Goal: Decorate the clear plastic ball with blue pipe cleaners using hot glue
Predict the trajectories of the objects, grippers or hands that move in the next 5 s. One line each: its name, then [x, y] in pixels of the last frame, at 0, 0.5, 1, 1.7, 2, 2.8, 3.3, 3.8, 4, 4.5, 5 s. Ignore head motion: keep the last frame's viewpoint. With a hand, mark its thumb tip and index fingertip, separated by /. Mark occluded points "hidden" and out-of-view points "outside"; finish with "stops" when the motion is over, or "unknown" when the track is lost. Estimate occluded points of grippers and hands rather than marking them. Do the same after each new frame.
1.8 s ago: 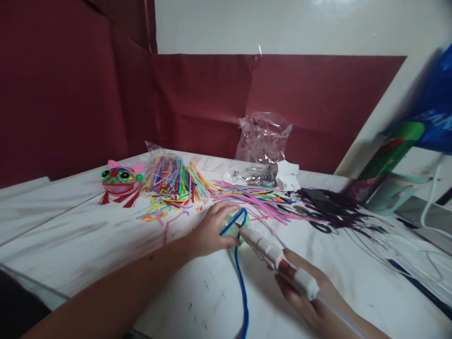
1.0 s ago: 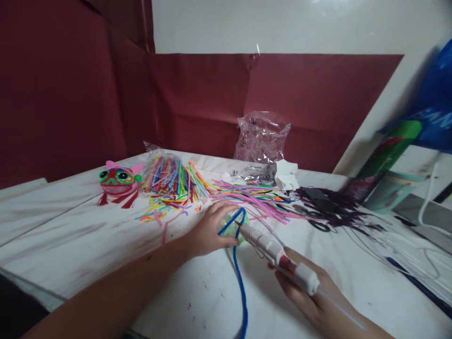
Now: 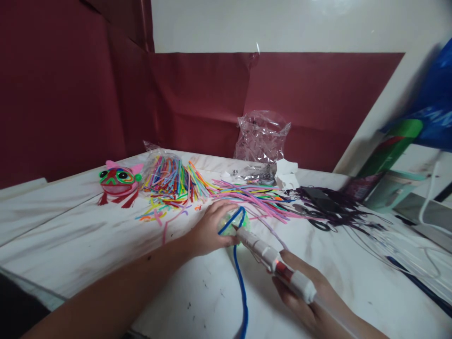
blue pipe cleaner: [237, 266] [238, 266] [238, 267] [215, 258] [222, 255] [214, 252] [214, 255] stops
white hot glue gun: [275, 260] [274, 262] [277, 259] [305, 252] [300, 238] stops
left hand: [239, 242]/[240, 209] [238, 243]/[239, 209] [238, 243]/[240, 209] [227, 218]/[237, 208] [228, 221]/[236, 206] [231, 226]/[235, 206] [230, 221]/[234, 207] [234, 231]/[236, 207] stops

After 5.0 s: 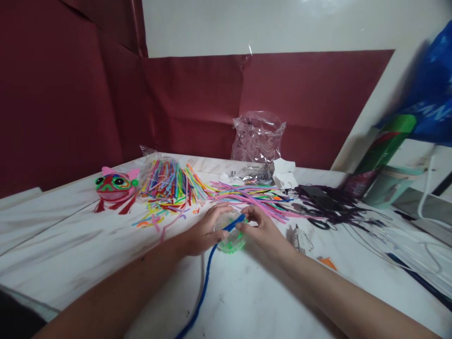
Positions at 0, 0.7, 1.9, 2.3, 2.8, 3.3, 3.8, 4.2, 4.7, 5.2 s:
blue pipe cleaner: [209, 260] [209, 257] [206, 261] [207, 260] [207, 260] [207, 260] [207, 261] [206, 261] [207, 253] [222, 260]

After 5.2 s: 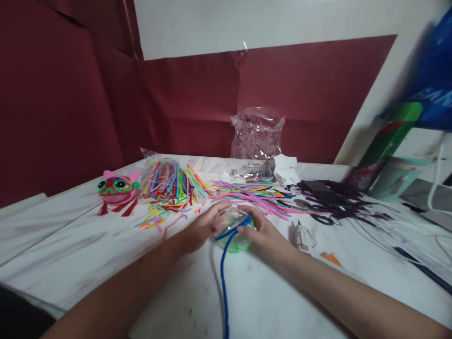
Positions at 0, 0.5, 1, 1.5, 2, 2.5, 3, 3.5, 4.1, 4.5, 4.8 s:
clear plastic ball with green trim: [234, 231] [235, 229] [236, 227] [237, 227] [237, 227] [241, 228] [241, 227] [242, 228] [240, 224] [240, 225] [241, 221]
blue pipe cleaner: [222, 259] [222, 255] [224, 249] [218, 230] [225, 221] [226, 225] [227, 224] [228, 247] [235, 249] [217, 237] [209, 220]
left hand: [226, 226]/[233, 208] [237, 250]/[231, 208] [230, 225]/[229, 233] [228, 224]/[223, 230] [226, 222]/[222, 231] [228, 225]/[224, 231] [229, 226]/[225, 231] [226, 220]/[225, 225] [240, 245]/[225, 219] [228, 229]/[228, 237] [222, 217]/[218, 224]
right hand: [238, 228]/[238, 210] [242, 219]/[241, 209] [243, 216]/[242, 209] [243, 215]/[242, 210] [241, 219]/[241, 209] [239, 221]/[243, 211] [246, 215]/[246, 210] [244, 220]/[246, 211] [253, 219]/[250, 204] [250, 225]/[249, 205] [254, 215]/[250, 203]

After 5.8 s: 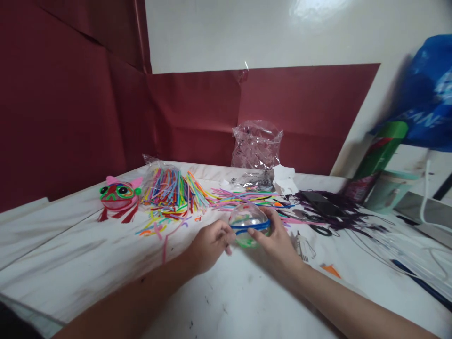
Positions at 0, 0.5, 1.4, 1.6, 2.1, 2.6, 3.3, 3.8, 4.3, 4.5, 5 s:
clear plastic ball with green trim: [249, 227] [244, 228] [239, 235] [237, 234] [236, 236] stops
blue pipe cleaner: [234, 228] [230, 228] [226, 230] [225, 229] [226, 229] [227, 232] [228, 229] [231, 230] [229, 234] [230, 234] [218, 246]
left hand: [235, 234]/[233, 240] [231, 233]/[226, 235] [228, 232]/[221, 236] [228, 233]/[221, 236] [228, 232]/[224, 236] [228, 237]/[225, 241] [228, 234]/[224, 238] [232, 235]/[226, 240] [230, 237]/[225, 243] [230, 236]/[226, 242] [226, 233]/[227, 229]
right hand: [248, 227]/[258, 210] [250, 226]/[255, 213] [244, 226]/[243, 221] [244, 228]/[242, 223] [241, 229]/[238, 225] [242, 236]/[236, 226] [241, 232]/[238, 221] [242, 233]/[240, 220] [241, 245]/[240, 218] [245, 234]/[242, 216] [244, 233]/[241, 218]

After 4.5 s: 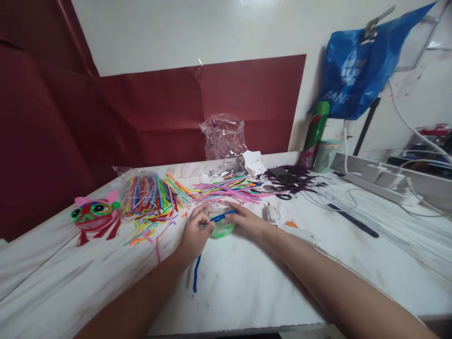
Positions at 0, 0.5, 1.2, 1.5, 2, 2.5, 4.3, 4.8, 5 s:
blue pipe cleaner: [213, 220] [205, 233] [202, 213] [202, 222] [200, 217] [200, 217] [197, 219] stops
white hot glue gun: [269, 215] [269, 215] [269, 215] [269, 215] [269, 215] [269, 215] [247, 244] [248, 247] [252, 241]
left hand: [213, 223]/[210, 228] [209, 221]/[209, 217] [209, 213]/[210, 216] [215, 220]/[212, 218] [214, 215]/[208, 217] stops
right hand: [224, 217]/[221, 204] [223, 217]/[221, 205] [220, 220]/[216, 211] [220, 220]/[216, 211] [220, 221]/[215, 210] [226, 203]/[223, 200] [253, 261]/[254, 265] stops

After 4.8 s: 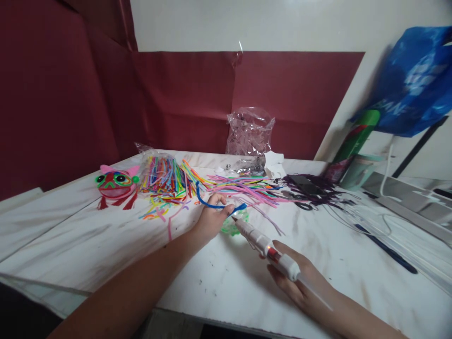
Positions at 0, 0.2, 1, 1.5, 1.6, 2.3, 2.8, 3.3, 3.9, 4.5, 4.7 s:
white hot glue gun: [265, 246] [270, 241] [271, 240] [268, 242] [263, 245] [254, 254] [258, 254] [252, 259] [251, 260] [247, 260] [252, 258]
right hand: [273, 262]/[269, 265] [275, 262]/[272, 265] [276, 262]/[270, 264] [274, 262]/[268, 266] [274, 263]/[267, 266] [266, 268]/[260, 276] [266, 268]/[261, 273] [262, 276]/[250, 268] stops

